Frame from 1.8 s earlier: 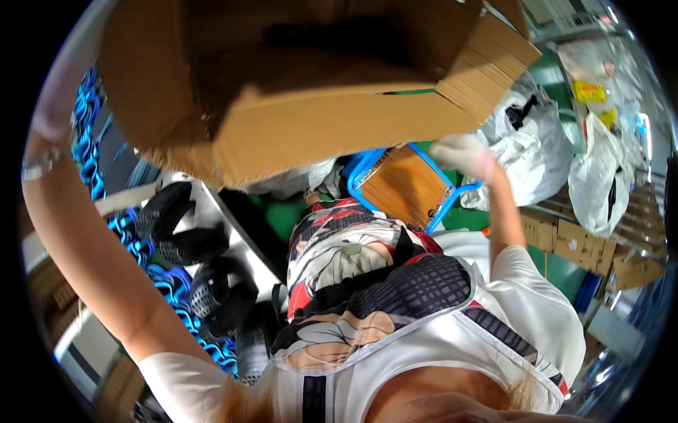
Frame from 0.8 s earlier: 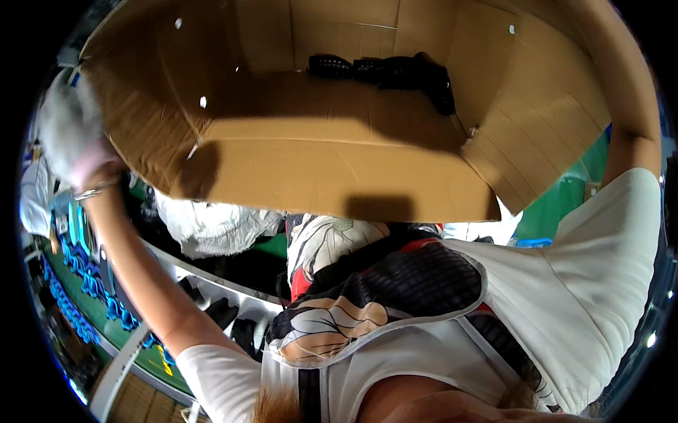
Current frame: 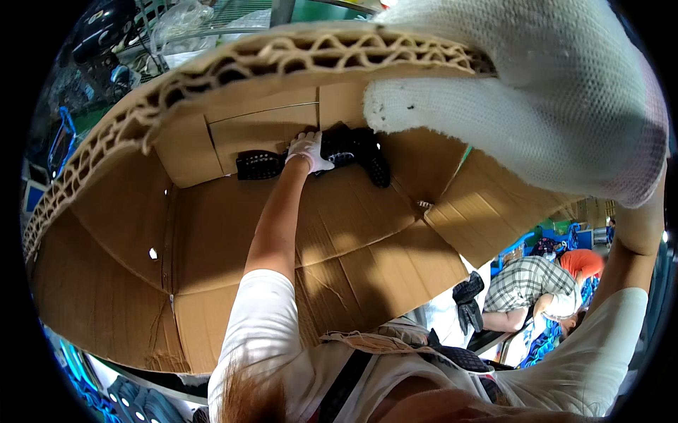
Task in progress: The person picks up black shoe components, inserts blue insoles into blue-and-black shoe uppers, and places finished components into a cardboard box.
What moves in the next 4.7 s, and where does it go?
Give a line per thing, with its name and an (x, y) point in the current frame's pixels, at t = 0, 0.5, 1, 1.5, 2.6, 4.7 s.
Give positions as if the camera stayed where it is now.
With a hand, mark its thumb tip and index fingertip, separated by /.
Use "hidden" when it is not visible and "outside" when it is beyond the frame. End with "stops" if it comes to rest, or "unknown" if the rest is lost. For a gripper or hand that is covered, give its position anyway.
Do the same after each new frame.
large cardboard box: (286, 201) (292, 191) (325, 150) (320, 155) (308, 172) hidden
bunch of black perforated shoe inserts: (337, 146) (307, 185) (224, 313) (171, 272) hidden (192, 272)
small bunch of black perforated shoe inserts: (260, 164) (260, 164) (260, 164) (260, 164) (295, 144) (177, 269)
left hand: (328, 163)/(319, 132) (354, 182)/(352, 159) (284, 245)/(261, 202) (182, 276)/(173, 273) (317, 144)/(306, 132) (158, 262)/(152, 264)
right hand: (505, 84)/(514, 76) (505, 76)/(512, 67) (422, 5)/outside (468, 19)/(468, 6) (509, 64)/(507, 40) unknown

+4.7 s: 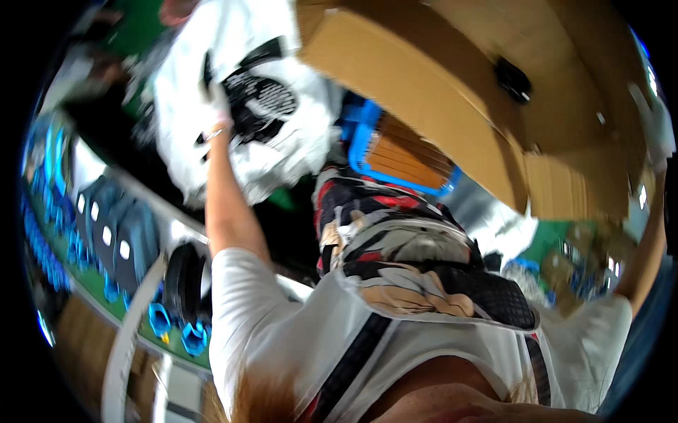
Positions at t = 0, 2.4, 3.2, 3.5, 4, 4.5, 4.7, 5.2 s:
large cardboard box: hidden (479, 76) (462, 87) (466, 70) (498, 40) (524, 58) (559, 86) (580, 174)
small bunch of black perforated shoe inserts: (235, 93) (229, 151) (229, 151) hidden hidden hidden hidden hidden
short stack of black perforated shoe inserts: (513, 79) (172, 140) (239, 70) (267, 70) stops
left hand: (218, 79)/(209, 79) (199, 158)/(144, 149) (252, 84)/(216, 58) outside outside (605, 64)/(593, 50) (612, 86)/(600, 70) (610, 177)/(612, 166)

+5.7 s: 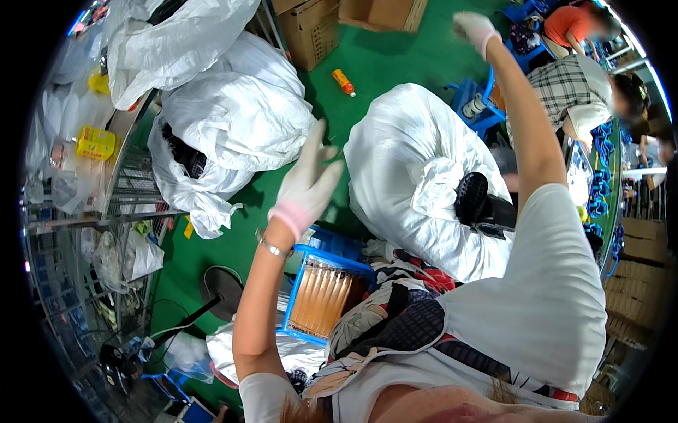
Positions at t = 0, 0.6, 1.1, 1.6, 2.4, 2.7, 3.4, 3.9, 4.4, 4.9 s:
blue-and-black shoe: hidden hidden hidden hidden (565, 280) (563, 267) (547, 288) (523, 340) (525, 334) (530, 329)
blue-and-black shoe: hidden hidden hidden hidden (551, 292) (549, 280) (527, 286) (496, 349) (515, 333) (515, 333)
blue-and-black shoe: hidden hidden hidden hidden (546, 305) (546, 305) (528, 315) (522, 333) (515, 352) (515, 352)
blue-and-black shoe: hidden hidden hidden hidden (533, 319) (533, 319) (509, 321) (478, 370) (496, 356) (496, 356)
blue-and-black shoe: hidden hidden hidden hidden (519, 334) (519, 334) (497, 347) (461, 383) (482, 369) (482, 369)
blue-and-black shoe: hidden hidden hidden hidden (519, 368) (519, 365) (488, 373) (478, 381) (468, 387) (468, 387)
blue-and-black shoe: hidden hidden hidden hidden (507, 376) (507, 376) (469, 388) (444, 394) (460, 405) (460, 405)
blue-and-black shoe: hidden hidden hidden hidden (487, 384) (487, 384) (455, 402) (433, 413) (446, 414) (448, 407)
left hand: (340, 167)/(320, 125) (287, 281)/(269, 269) (299, 356)/(280, 357) (373, 422)/outside (557, 287)/(560, 279) (557, 278)/(562, 269) (540, 285)/(538, 285) (505, 352)/(508, 343) (514, 344)/(526, 335) (459, 392)/(464, 398)
right hand: (463, 29)/(463, 29) (414, 133)/(410, 130) (328, 287)/(321, 278) (331, 373)/(327, 371) (466, 413)/(469, 410) (512, 353)/(518, 349) (489, 356)/(494, 349) (457, 390)/(467, 383) outside (437, 404)/(436, 411)

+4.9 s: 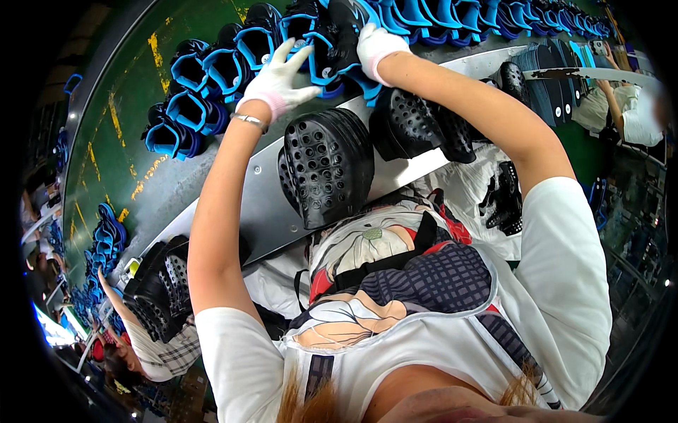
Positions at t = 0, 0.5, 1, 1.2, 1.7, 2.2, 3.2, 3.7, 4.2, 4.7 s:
blue-and-black shoe: (169, 137) (169, 137) (169, 137) (169, 137) (169, 137) (160, 147) (131, 206) (131, 206) (154, 178) (157, 167)
blue-and-black shoe: (324, 61) (336, 44) (323, 44) stops
blue-and-black shoe: (353, 42) (342, 17) outside stops
black perforated shoe insert: hidden hidden (514, 81) (514, 85) (513, 92) (488, 82) (170, 147) (162, 162) (158, 171) (171, 167)
left hand: (317, 89)/(309, 47) (355, 59)/(335, 39) (287, 57)/(282, 31) (232, 104)/(219, 85) (225, 180)/(215, 169) (175, 152)/(173, 147) (112, 136)/(139, 118) (54, 188)/(65, 177) (147, 163)/(143, 147) (163, 166)/(165, 161)
right hand: (370, 54)/(379, 33) outside (522, 99)/(521, 89) (501, 140)/(503, 112) (512, 136)/(515, 118) (526, 116)/(525, 89) (197, 162)/(178, 127) (85, 221)/(96, 184) (157, 181)/(172, 156) (165, 175)/(176, 150)

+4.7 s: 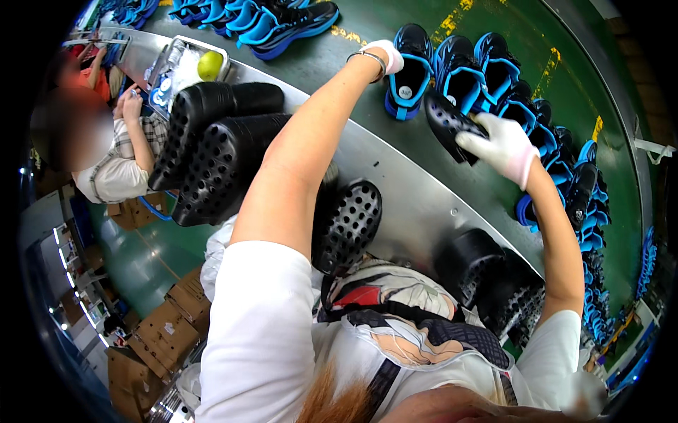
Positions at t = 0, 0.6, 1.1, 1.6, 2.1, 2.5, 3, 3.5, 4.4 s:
blue-and-black shoe: (291, 29) (306, 29) hidden hidden hidden hidden (345, 19) (345, 19) (361, 71)
black perforated shoe insert: (453, 127) (513, 171) (589, 256) (546, 324) (545, 314) (546, 312) (580, 296) (540, 169) (446, 121)
left hand: (395, 69)/(390, 63) (303, 30)/(288, 32) (325, 42)/(328, 37) (346, 18)/(344, 15) (420, 80)/(412, 70) (435, 102)/(431, 92) (551, 202)/(544, 173) (594, 139)/(585, 144) (405, 57)/(419, 22)
right hand: (462, 139)/(477, 134) (524, 190)/(533, 180) (587, 275)/(591, 279) (522, 328)/(528, 333) (532, 327)/(541, 324) (533, 327)/(543, 323) (568, 318)/(579, 312) (551, 211)/(567, 181) (469, 158)/(483, 151)

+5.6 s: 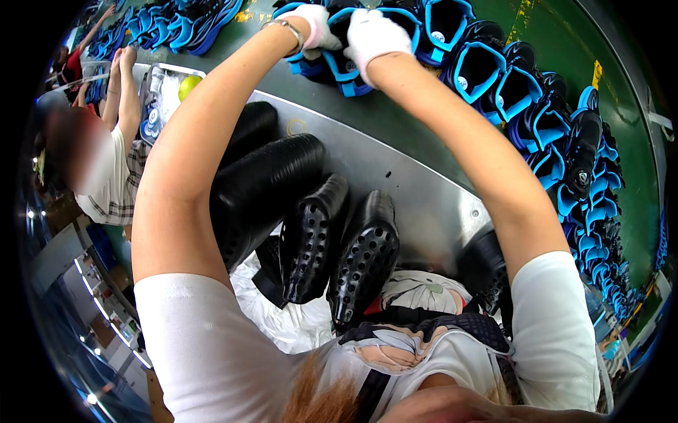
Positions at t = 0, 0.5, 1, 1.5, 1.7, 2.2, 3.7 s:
blue-and-black shoe: (345, 55) (336, 51) (341, 56) (333, 32) (329, 36) (321, 37) (350, 78)
blue-and-black shoe: (585, 148) (585, 148) (585, 148) (585, 148) (585, 148) (585, 148) (546, 133)
left hand: (340, 47)/(324, 40) (319, 35)/(312, 27) (330, 40)/(322, 38) (336, 41)/(312, 19) (343, 33)/(329, 6) (327, 31)/(309, 21) (549, 178)/(555, 155)
right hand: (360, 49)/(366, 25) (346, 45)/(342, 28) (352, 53)/(348, 35) (366, 70)/(365, 53) (422, 122)/(424, 108) (461, 157)/(467, 149) (550, 204)/(563, 180)

